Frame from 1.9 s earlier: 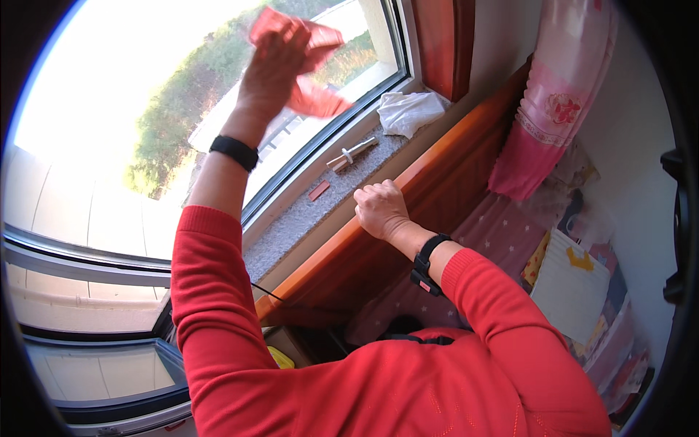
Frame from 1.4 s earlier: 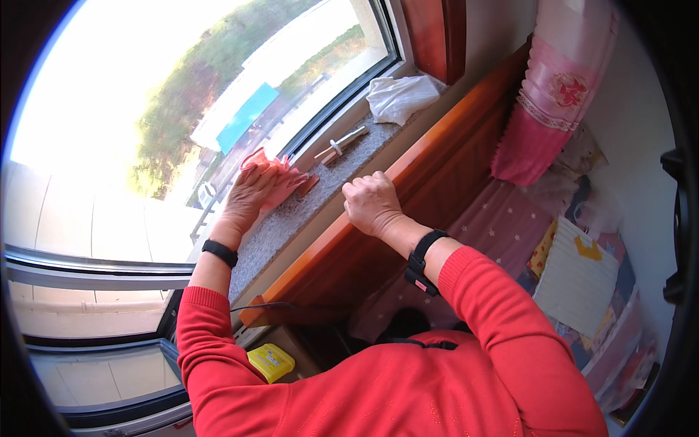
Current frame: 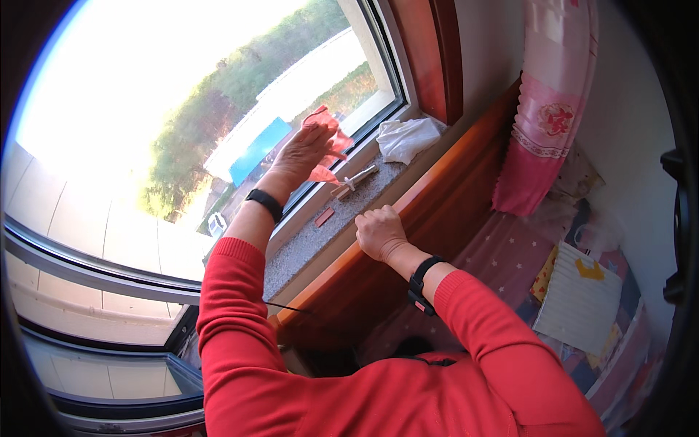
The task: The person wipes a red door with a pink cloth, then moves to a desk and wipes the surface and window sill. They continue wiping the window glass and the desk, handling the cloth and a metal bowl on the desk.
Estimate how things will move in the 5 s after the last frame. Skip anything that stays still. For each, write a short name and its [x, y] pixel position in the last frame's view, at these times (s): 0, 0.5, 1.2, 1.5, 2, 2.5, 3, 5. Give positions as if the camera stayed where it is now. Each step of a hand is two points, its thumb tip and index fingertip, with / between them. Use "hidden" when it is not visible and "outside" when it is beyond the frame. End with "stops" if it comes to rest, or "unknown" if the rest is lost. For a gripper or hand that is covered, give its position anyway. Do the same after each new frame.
pink cleaning cloth: [329, 142] [328, 220] [458, 214] [380, 200] [369, 204] [365, 204] [363, 204] [372, 202]
left hand: [313, 154]/[328, 141] [329, 194]/[330, 185] [327, 236]/[314, 214] [326, 243]/[317, 216] [308, 149]/[318, 121] [329, 135]/[335, 104] [329, 145]/[333, 113] [329, 284]/[319, 273]
right hand: [360, 228]/[364, 228] [349, 234]/[365, 180] [453, 230]/[448, 219] [383, 213]/[385, 203] [374, 214]/[378, 205] [370, 216]/[374, 206] [370, 214]/[375, 206] [377, 210]/[379, 200]

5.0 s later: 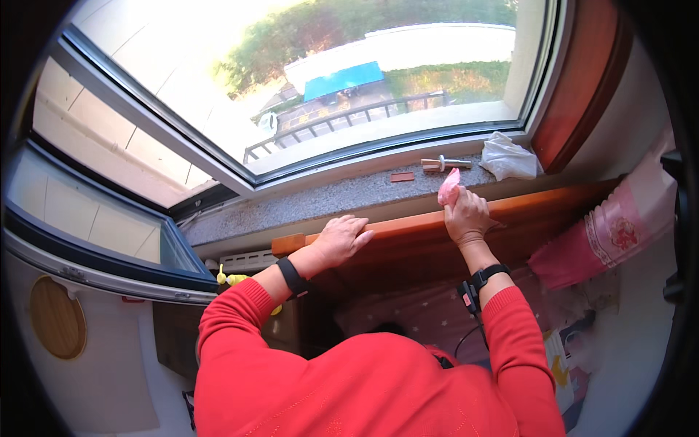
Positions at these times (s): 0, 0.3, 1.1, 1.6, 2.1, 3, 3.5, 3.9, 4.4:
pink cleaning cloth: [449, 190] [452, 189] [456, 186] [459, 181] [459, 181] [462, 171] [511, 91] [546, 15] [502, 110]
left hand: [369, 236]/[364, 221] [353, 236]/[351, 223] [347, 221]/[340, 229] [345, 217]/[340, 222] [343, 219]/[338, 222] [344, 207]/[338, 221] [340, 215]/[335, 226] stops
right hand: [448, 200]/[455, 193] [450, 202]/[459, 194] [455, 197]/[465, 189] [458, 192]/[469, 182] [459, 193]/[467, 185] [469, 169]/[472, 158] unknown

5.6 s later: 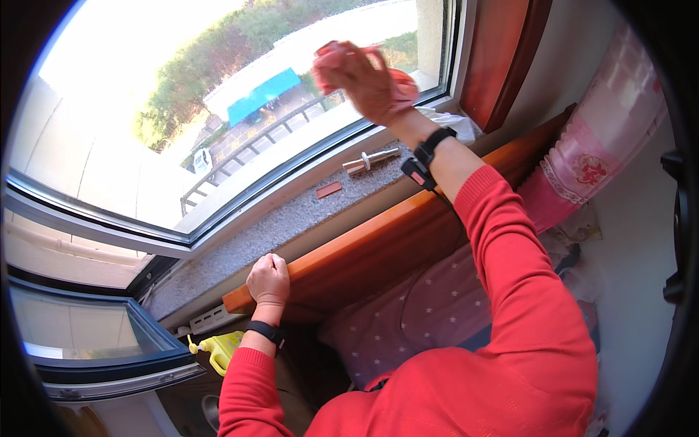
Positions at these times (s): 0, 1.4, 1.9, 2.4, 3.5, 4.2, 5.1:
pink cleaning cloth: [355, 74] [387, 48] [316, 311] [306, 302] [287, 375] [295, 367] [283, 371]
left hand: [274, 256]/[276, 265] [273, 251]/[273, 260] [280, 244]/[280, 240] [288, 401]/[290, 396] outside/[266, 436] outside outside/[276, 436]
right hand: [346, 78]/[315, 67] [384, 37]/[388, 14] [304, 300]/[297, 298] [287, 279]/[283, 283] [278, 372]/[269, 367] [297, 370]/[285, 359] [298, 386]/[275, 372]

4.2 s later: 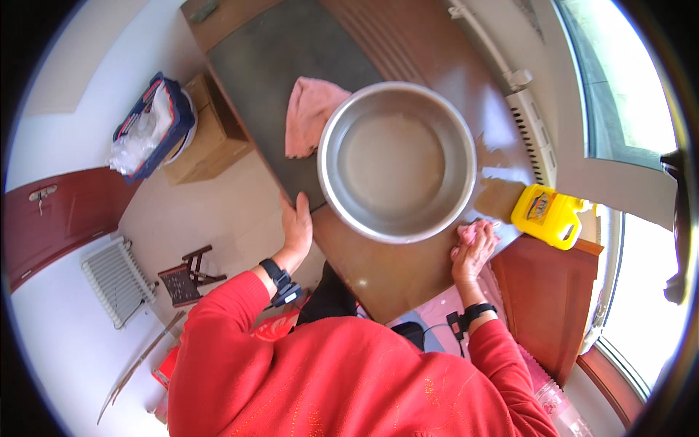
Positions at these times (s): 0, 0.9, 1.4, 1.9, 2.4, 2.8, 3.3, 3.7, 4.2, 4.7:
pink cleaning cloth: [471, 236] [461, 218] [408, 257] [415, 275] [383, 301] [424, 328] [421, 320] [379, 241] [289, 211] hidden
left hand: [301, 194]/[288, 184] [274, 168]/[265, 168] [298, 158]/[287, 161] [312, 158]/[305, 166] [176, 194]/[179, 197] [159, 219]/[160, 224] [133, 246]/[139, 244] [183, 351]/[184, 355] [187, 335]/[188, 336] [126, 303]/[128, 301]
right hand: [466, 237]/[479, 223] [435, 233]/[465, 211] [381, 265]/[411, 250] [394, 278]/[415, 273] [389, 300]/[399, 294] [432, 334]/[452, 323] [441, 302]/[459, 281] [373, 223]/[381, 209] [278, 207]/[284, 188] [322, 219]/[330, 208]

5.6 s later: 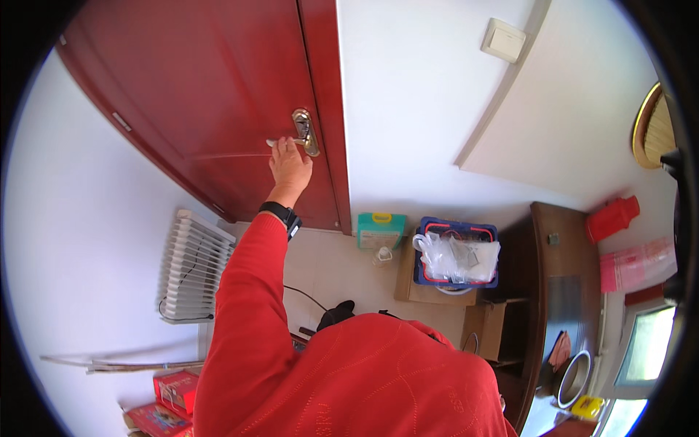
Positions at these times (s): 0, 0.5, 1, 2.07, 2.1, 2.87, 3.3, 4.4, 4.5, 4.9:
dark red door: [208, 109] [274, 104] hidden hidden hidden hidden hidden hidden hidden hidden
left hand: [306, 158]/[288, 138] [298, 161]/[291, 134] [303, 152]/[292, 127] [329, 173]/[326, 152] [329, 173]/[326, 152] [340, 182]/[338, 161] [343, 186]/[340, 167] [355, 192]/[352, 174] stops
right hand: [490, 388]/[491, 390] outside outside outside outside outside outside outside outside outside

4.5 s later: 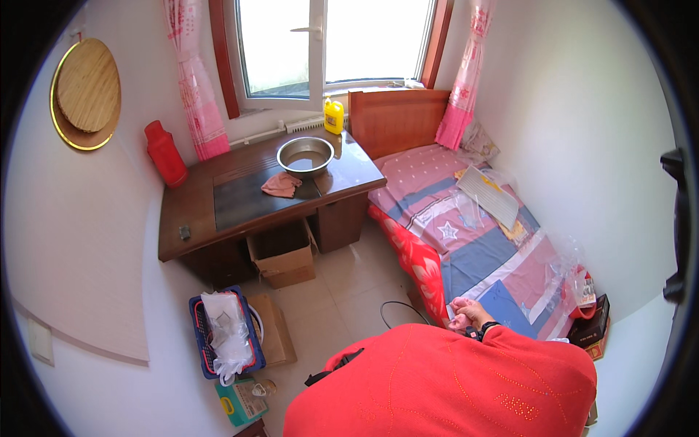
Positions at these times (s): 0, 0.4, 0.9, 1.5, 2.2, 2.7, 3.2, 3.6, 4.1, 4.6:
pink cleaning cloth: [459, 316] [460, 320] [460, 307] [443, 291] [453, 298] [467, 310] [487, 279] [464, 253] [442, 236] [432, 117]
left hand: outside outside outside outside [211, 434]/outside outside outside outside [210, 428]/[200, 433] [249, 393]/[231, 397]
right hand: [456, 313]/[454, 304] [458, 318]/[456, 310] [458, 304]/[456, 296] [438, 289]/[436, 280] [449, 295]/[449, 286] [466, 307]/[462, 299] [480, 282]/[481, 279] [460, 246]/[457, 239] [439, 235]/[436, 226] [437, 102]/[431, 105]

